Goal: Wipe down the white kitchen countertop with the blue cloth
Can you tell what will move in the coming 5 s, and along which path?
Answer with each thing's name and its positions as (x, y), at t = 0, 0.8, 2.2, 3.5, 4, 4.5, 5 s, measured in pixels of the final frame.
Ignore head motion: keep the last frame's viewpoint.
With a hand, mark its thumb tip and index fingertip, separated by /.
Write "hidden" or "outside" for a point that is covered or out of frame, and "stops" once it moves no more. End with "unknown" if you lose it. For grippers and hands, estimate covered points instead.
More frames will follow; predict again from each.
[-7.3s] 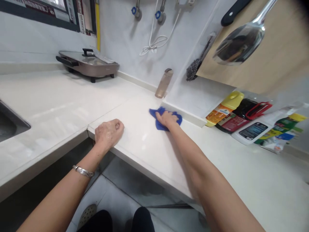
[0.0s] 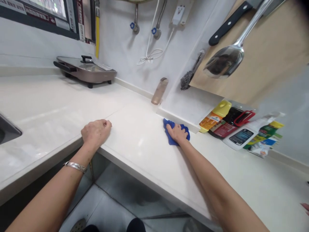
blue cloth: (176, 131) (143, 145) (135, 162) (215, 157) (213, 145) (192, 146) (154, 143)
left hand: (107, 123)/(107, 127) (107, 123)/(107, 126) (108, 121)/(105, 124) (105, 119)/(99, 121) (104, 120)/(100, 124) (107, 122)/(104, 123) (97, 132)/(100, 133)
right hand: (168, 125)/(174, 125) (137, 143)/(138, 132) (132, 181)/(129, 154) (211, 149)/(214, 146) (208, 138)/(215, 138) (186, 140)/(192, 136) (146, 140)/(152, 131)

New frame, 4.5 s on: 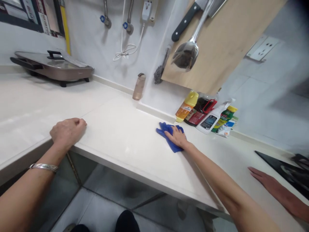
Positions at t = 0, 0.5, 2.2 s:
blue cloth: (170, 136) (134, 138) (153, 124)
left hand: (82, 121)/(81, 124) (71, 133)/(76, 133) outside
right hand: (165, 131)/(171, 127) (126, 136)/(132, 126) (145, 119)/(153, 119)

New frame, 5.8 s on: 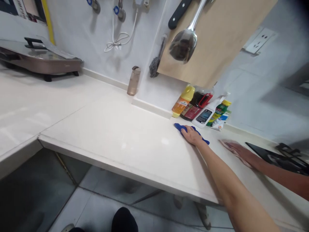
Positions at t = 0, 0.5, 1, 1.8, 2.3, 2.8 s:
blue cloth: hidden hidden (138, 139) (188, 186) (124, 160) (55, 121)

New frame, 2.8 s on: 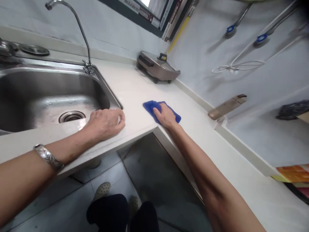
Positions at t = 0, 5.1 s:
blue cloth: (161, 111) outside
left hand: (122, 121)/(122, 121) (166, 121)/(162, 117)
right hand: (153, 109)/(155, 107) outside

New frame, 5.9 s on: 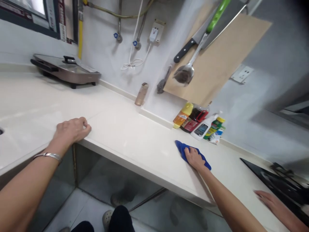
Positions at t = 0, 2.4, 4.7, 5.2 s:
blue cloth: (192, 155) (155, 158) (153, 137) (150, 141)
right hand: (185, 148)/(187, 148) (149, 161)/(150, 150) (167, 135)/(169, 133) (159, 133)/(157, 131)

